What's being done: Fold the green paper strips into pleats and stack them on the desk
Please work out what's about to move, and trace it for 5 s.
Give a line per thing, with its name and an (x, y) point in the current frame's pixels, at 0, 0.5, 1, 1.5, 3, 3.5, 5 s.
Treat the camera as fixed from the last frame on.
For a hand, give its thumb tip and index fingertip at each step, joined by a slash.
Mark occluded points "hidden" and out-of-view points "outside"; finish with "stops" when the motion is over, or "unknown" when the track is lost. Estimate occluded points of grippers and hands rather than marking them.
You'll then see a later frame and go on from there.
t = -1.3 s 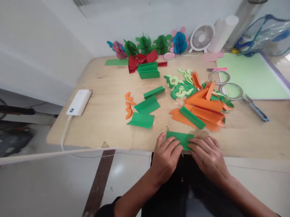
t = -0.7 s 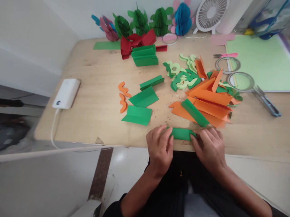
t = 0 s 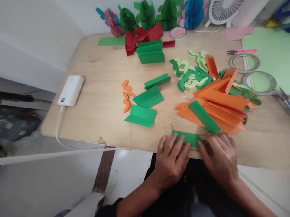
green paper strip: (187, 139) (187, 139) (187, 138) (188, 139) (188, 139) (186, 140) (206, 106)
left hand: (186, 157)/(189, 145) (186, 157)/(190, 144) (188, 157)/(193, 144) (188, 156)/(194, 145) (173, 154)/(173, 140) (175, 158)/(173, 141) (210, 138)/(208, 117)
right hand: (200, 140)/(202, 143) (200, 141)/(201, 143) (200, 141)/(203, 145) (202, 142)/(201, 136) (188, 162)/(183, 147) (191, 145)/(191, 137) (214, 110)/(211, 105)

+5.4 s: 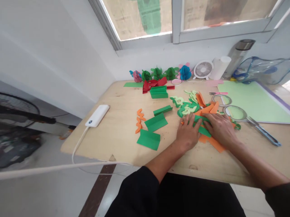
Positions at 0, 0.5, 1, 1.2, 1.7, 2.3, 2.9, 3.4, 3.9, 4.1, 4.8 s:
green paper strip: (149, 140) (154, 138) (161, 152) (175, 154) (183, 156) (184, 155) stops
left hand: (201, 134)/(201, 122) (167, 138)/(172, 127) (154, 145)/(159, 145) (170, 147)/(173, 150) (178, 146)/(183, 145) (175, 152)/(176, 147) (184, 173)/(187, 161) (185, 173)/(187, 159) (189, 174)/(188, 160) stops
right hand: (205, 121)/(202, 117) (209, 126)/(206, 120) (188, 162)/(179, 149) (188, 166)/(180, 155) (190, 169)/(188, 159) (192, 154)/(192, 153) (190, 152)/(190, 148) (190, 152)/(190, 148) (195, 159)/(192, 152) (194, 167)/(186, 159) (202, 167)/(197, 155)

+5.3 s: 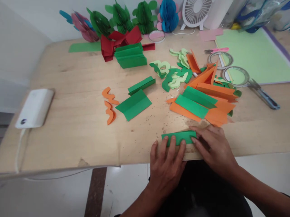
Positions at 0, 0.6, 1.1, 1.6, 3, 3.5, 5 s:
green paper strip: (179, 138) (178, 138) (179, 137) (179, 136) (179, 135) (196, 104) (194, 103)
green paper strip: (134, 105) (134, 105) (134, 105) (134, 105) (134, 105) (137, 114) (180, 137)
left hand: (184, 157)/(184, 143) (183, 157)/(184, 142) (183, 156)/(186, 143) (184, 158)/(187, 143) (128, 131)/(121, 116) (123, 121)/(128, 121) (185, 161)/(186, 148)
right hand: (195, 139)/(189, 129) (191, 134)/(187, 127) (196, 133)/(192, 127) (203, 156)/(197, 144) (185, 140)/(187, 140) (205, 125)/(205, 116) (189, 137)/(186, 133)

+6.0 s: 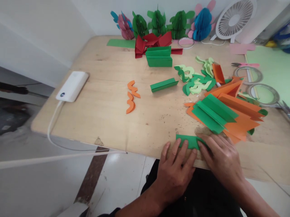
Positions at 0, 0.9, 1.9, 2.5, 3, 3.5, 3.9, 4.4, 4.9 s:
right hand: (200, 142)/(198, 140) (199, 142)/(197, 137) (201, 141)/(195, 139) (199, 140)/(198, 141) (201, 139)/(198, 141) (200, 139)/(198, 140) (201, 139)/(199, 140) (202, 172)/(193, 158) (216, 171)/(211, 156)

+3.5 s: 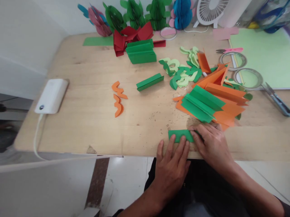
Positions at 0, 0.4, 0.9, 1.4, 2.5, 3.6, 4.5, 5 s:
green paper strip: (182, 136) (182, 136) (186, 135) (185, 135) (187, 139) (191, 166) (195, 175) (193, 172)
left hand: (189, 160)/(189, 144) (188, 158)/(189, 143) (189, 160)/(188, 145) (191, 159)/(190, 144) (174, 163)/(170, 144) (174, 153)/(171, 152) (179, 159)/(182, 151) (179, 155)/(178, 145)
right hand: (192, 131)/(190, 133) (192, 131)/(191, 132) (195, 162)/(186, 151) (209, 159)/(203, 146) (202, 158)/(198, 146) (190, 158)/(190, 157) (186, 155)/(184, 160) (188, 154)/(186, 165)

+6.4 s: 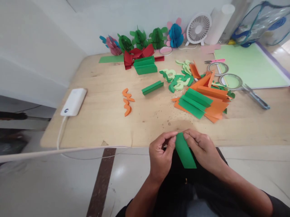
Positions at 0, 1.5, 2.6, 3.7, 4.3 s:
left hand: (176, 137)/(179, 135) (177, 138)/(178, 132) (177, 140)/(173, 144) (181, 139)/(178, 142) (178, 140)/(180, 145)
right hand: (184, 135)/(185, 146) (181, 136)/(180, 144) (182, 139)/(177, 148) (182, 136)/(182, 143) (182, 135)/(182, 143)

